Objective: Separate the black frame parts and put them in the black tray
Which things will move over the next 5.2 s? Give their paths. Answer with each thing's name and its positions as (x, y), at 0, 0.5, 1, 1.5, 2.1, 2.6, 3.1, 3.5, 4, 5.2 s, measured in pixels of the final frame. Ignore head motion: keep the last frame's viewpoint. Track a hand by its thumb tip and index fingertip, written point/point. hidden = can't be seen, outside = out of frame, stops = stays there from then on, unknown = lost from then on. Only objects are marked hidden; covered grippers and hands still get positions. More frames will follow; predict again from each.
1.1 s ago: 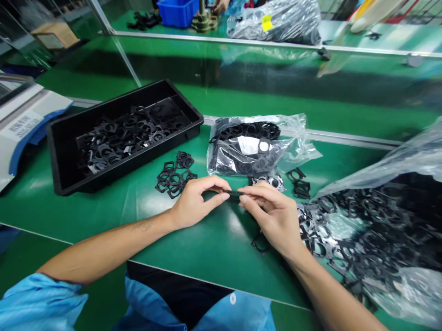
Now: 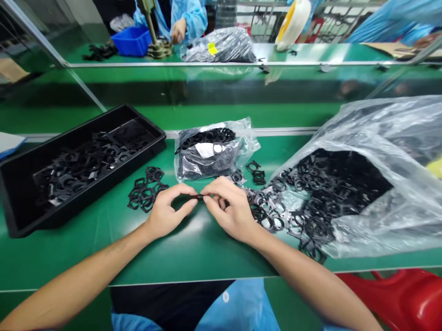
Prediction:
black plastic frame part: (199, 197) (134, 160) hidden hidden hidden hidden hidden hidden hidden hidden
black plastic frame part: hidden hidden hidden (228, 175) (195, 179) (195, 192) (194, 196) (196, 194) (194, 194) (196, 188)
left hand: (194, 198)/(195, 197) (133, 162)/(136, 160) (111, 151)/(121, 149) (155, 169)/(163, 168) (188, 175)/(192, 174) (188, 189)/(193, 189) (193, 190)/(196, 191) (193, 191)/(195, 193) (188, 189)/(194, 190) (190, 189)/(189, 188)
right hand: (207, 195)/(200, 197) (226, 179)/(221, 185) (233, 173)/(235, 177) (224, 170)/(224, 176) (197, 187)/(196, 172) (196, 198)/(193, 183) (192, 201)/(193, 189) (194, 200)/(196, 189) (193, 200)/(197, 187) (197, 189)/(203, 185)

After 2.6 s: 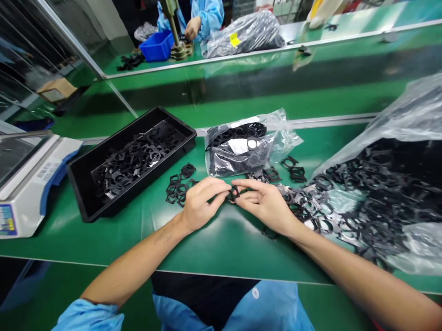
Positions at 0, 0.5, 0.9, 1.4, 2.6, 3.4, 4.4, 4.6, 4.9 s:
left hand: (226, 190)/(232, 190) (230, 191)/(233, 192) (231, 193)/(232, 194) (226, 189)/(231, 191) (227, 190)/(227, 189) (227, 190)/(226, 184) (229, 193)/(225, 192) (229, 195)/(226, 197) (226, 192)/(230, 188)
right hand: (233, 199)/(228, 184) (231, 203)/(229, 190) (232, 201)/(233, 190) (233, 201)/(235, 188) (237, 190)/(241, 186) (235, 193)/(239, 189) (237, 193)/(242, 188) (236, 194)/(238, 193) (239, 190)/(240, 187)

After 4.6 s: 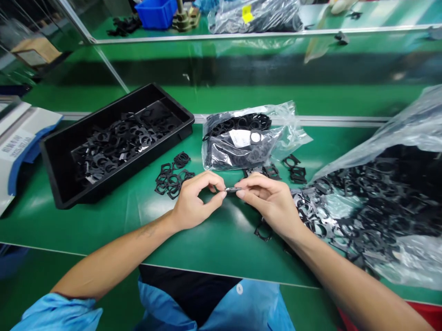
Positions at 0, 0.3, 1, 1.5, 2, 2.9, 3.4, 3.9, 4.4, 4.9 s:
left hand: (225, 191)/(221, 193) (222, 188)/(227, 184) (225, 188)/(225, 187) (228, 190)/(226, 186) (230, 186)/(224, 184) (228, 185)/(223, 184) (228, 185)/(221, 184) (229, 184)/(220, 184) (229, 184)/(220, 184) (230, 189)/(223, 186)

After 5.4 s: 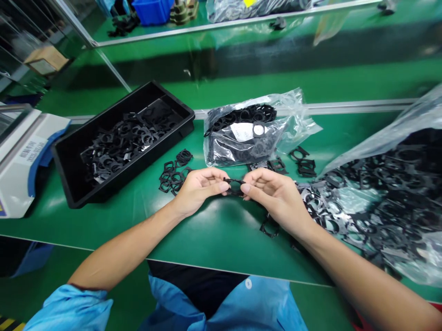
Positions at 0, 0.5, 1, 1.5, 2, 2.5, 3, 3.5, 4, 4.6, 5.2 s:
right hand: (238, 183)/(245, 187) (238, 184)/(244, 185) (234, 187)/(242, 187) (238, 184)/(244, 187) (241, 182)/(244, 182) (240, 180)/(242, 182) (233, 191)/(239, 178) (239, 182)/(242, 179) (239, 187)/(239, 182) (238, 187)/(243, 191) (238, 184)/(243, 193)

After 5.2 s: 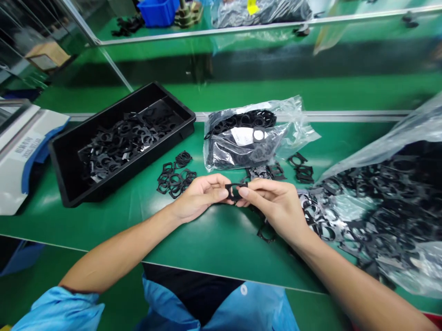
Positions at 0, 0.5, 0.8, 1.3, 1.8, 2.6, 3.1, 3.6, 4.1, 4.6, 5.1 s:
black plastic frame part: (235, 192) (235, 192) (238, 192) (234, 189) (235, 189) (229, 185) (231, 187) (230, 188) (232, 189) (231, 192) (231, 193)
left hand: (233, 192)/(231, 189) (234, 192)/(233, 189) (236, 199)/(236, 193) (232, 186)/(226, 183) (233, 187)/(227, 183) (229, 182)/(222, 179) (231, 184)/(225, 182) (231, 188)/(224, 184) (232, 190)/(225, 183) (232, 191)/(228, 186) (233, 195)/(226, 190)
right hand: (236, 188)/(240, 197) (235, 187)/(239, 194) (235, 187)/(239, 195) (234, 186)/(239, 192) (234, 186)/(241, 192) (232, 186)/(233, 185) (233, 187)/(236, 193) (233, 188)/(232, 193) (233, 190)/(233, 198) stops

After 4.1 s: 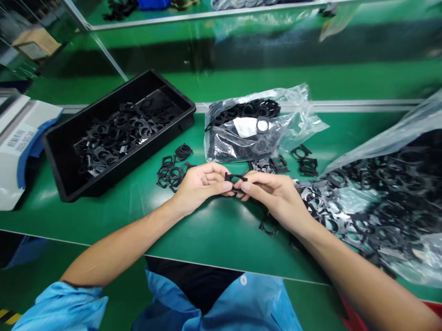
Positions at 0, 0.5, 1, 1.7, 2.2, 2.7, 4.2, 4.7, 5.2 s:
left hand: (235, 184)/(228, 177) (236, 185)/(231, 180) (237, 189)/(229, 185) (235, 183)/(230, 179) (237, 186)/(227, 174) (227, 184)/(233, 174) (235, 184)/(232, 179) (229, 183)/(237, 184) (228, 182)/(233, 176)
right hand: (237, 184)/(236, 193) (237, 181)/(239, 195) (235, 182)/(238, 196) (239, 180)/(237, 180) (243, 183)/(237, 182) (232, 189)/(238, 187) (235, 187)/(236, 188) (236, 184)/(233, 177) (242, 182)/(245, 184)

